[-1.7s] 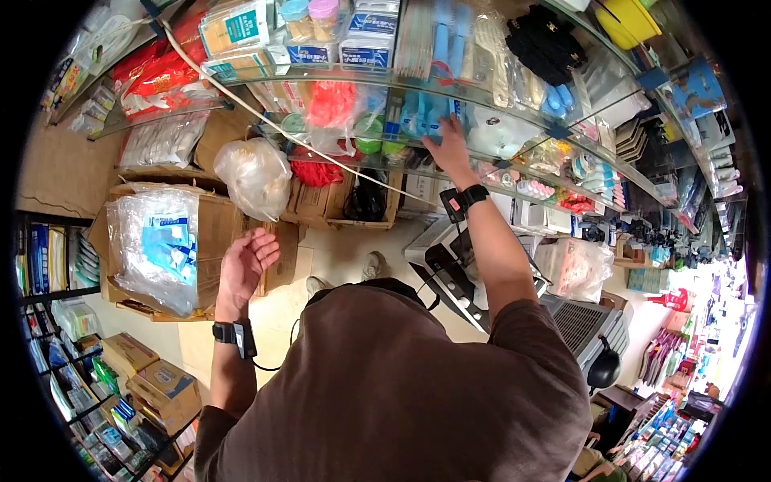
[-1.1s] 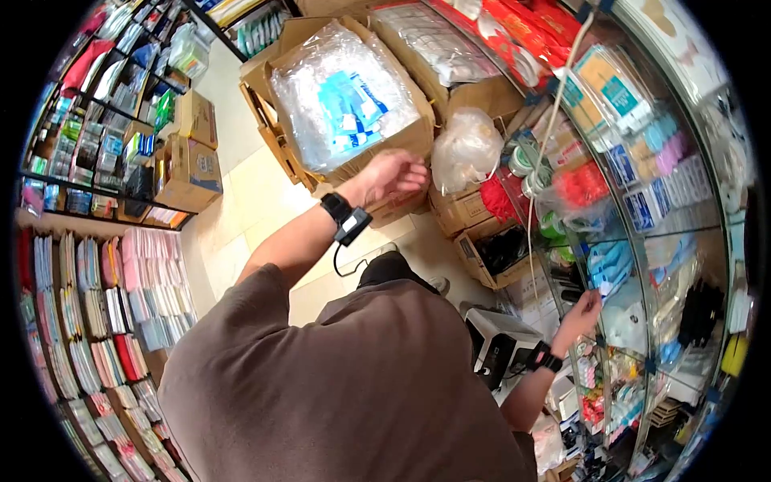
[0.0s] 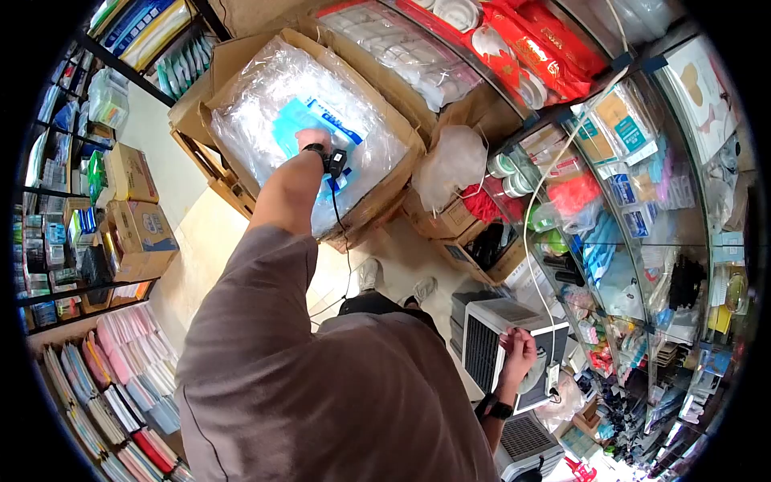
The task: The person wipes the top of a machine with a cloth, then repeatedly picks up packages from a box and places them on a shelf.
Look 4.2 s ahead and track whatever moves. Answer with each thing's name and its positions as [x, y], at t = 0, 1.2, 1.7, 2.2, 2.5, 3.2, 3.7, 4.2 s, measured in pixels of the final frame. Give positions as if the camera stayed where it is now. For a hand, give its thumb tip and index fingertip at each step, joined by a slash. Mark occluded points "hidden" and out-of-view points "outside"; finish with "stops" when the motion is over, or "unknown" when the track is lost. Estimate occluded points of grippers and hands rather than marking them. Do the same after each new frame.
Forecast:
blue and white plastic package: [314, 128] [454, 223] [533, 284] [591, 300] [603, 276] [599, 254] stops
left hand: [318, 134]/[312, 138] [437, 240]/[445, 237] [523, 288]/[521, 290] [520, 260]/[522, 261] [500, 248]/[501, 247] [485, 251]/[488, 252] [476, 253]/[478, 254] [465, 250]/[467, 250]
right hand: [521, 334]/[518, 330] [515, 287]/[504, 280] [525, 325]/[526, 312] [582, 317]/[578, 316] [601, 286]/[598, 293] [604, 256]/[609, 264] [601, 254]/[614, 259] [596, 255]/[610, 257]

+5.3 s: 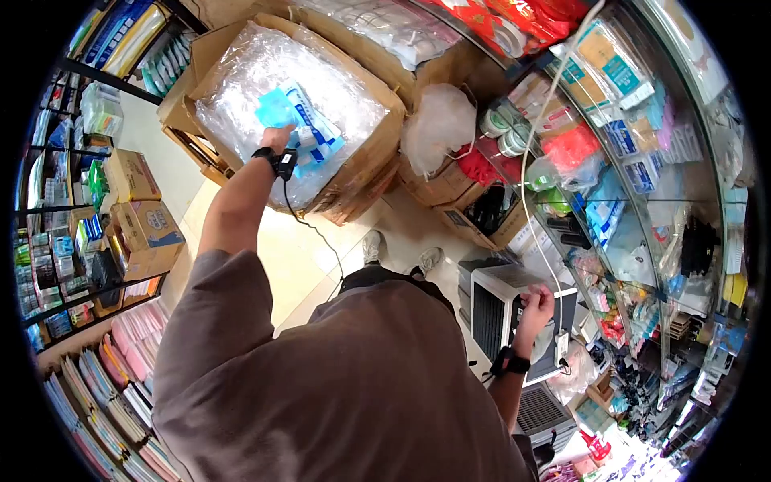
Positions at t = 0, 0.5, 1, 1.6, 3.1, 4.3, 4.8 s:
blue and white plastic package: [294, 116] [293, 119] [292, 117] [274, 113] [558, 282] [619, 239] [611, 224]
left hand: [294, 127]/[283, 135] [295, 128]/[273, 133] [308, 129]/[299, 140] [271, 124]/[285, 120] [536, 297]/[541, 294] [513, 217]/[512, 218] [483, 225]/[483, 227]
right hand: [536, 291]/[540, 285] [512, 298]/[515, 295] [506, 288]/[508, 283] [495, 282]/[495, 278] [551, 326]/[544, 319] [617, 255]/[613, 254] [610, 247]/[604, 248]

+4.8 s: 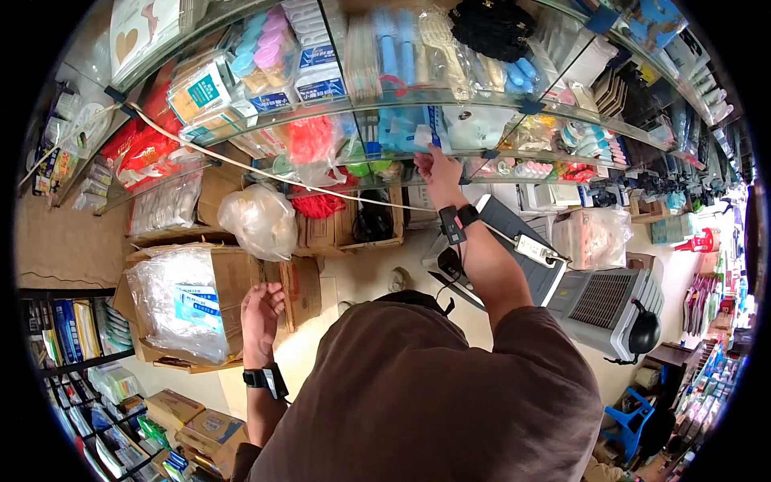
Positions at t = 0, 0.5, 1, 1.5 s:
right hand: [432, 144]/[429, 151] [432, 137]/[427, 144] [393, 153]/[395, 147] [402, 139]/[402, 136]

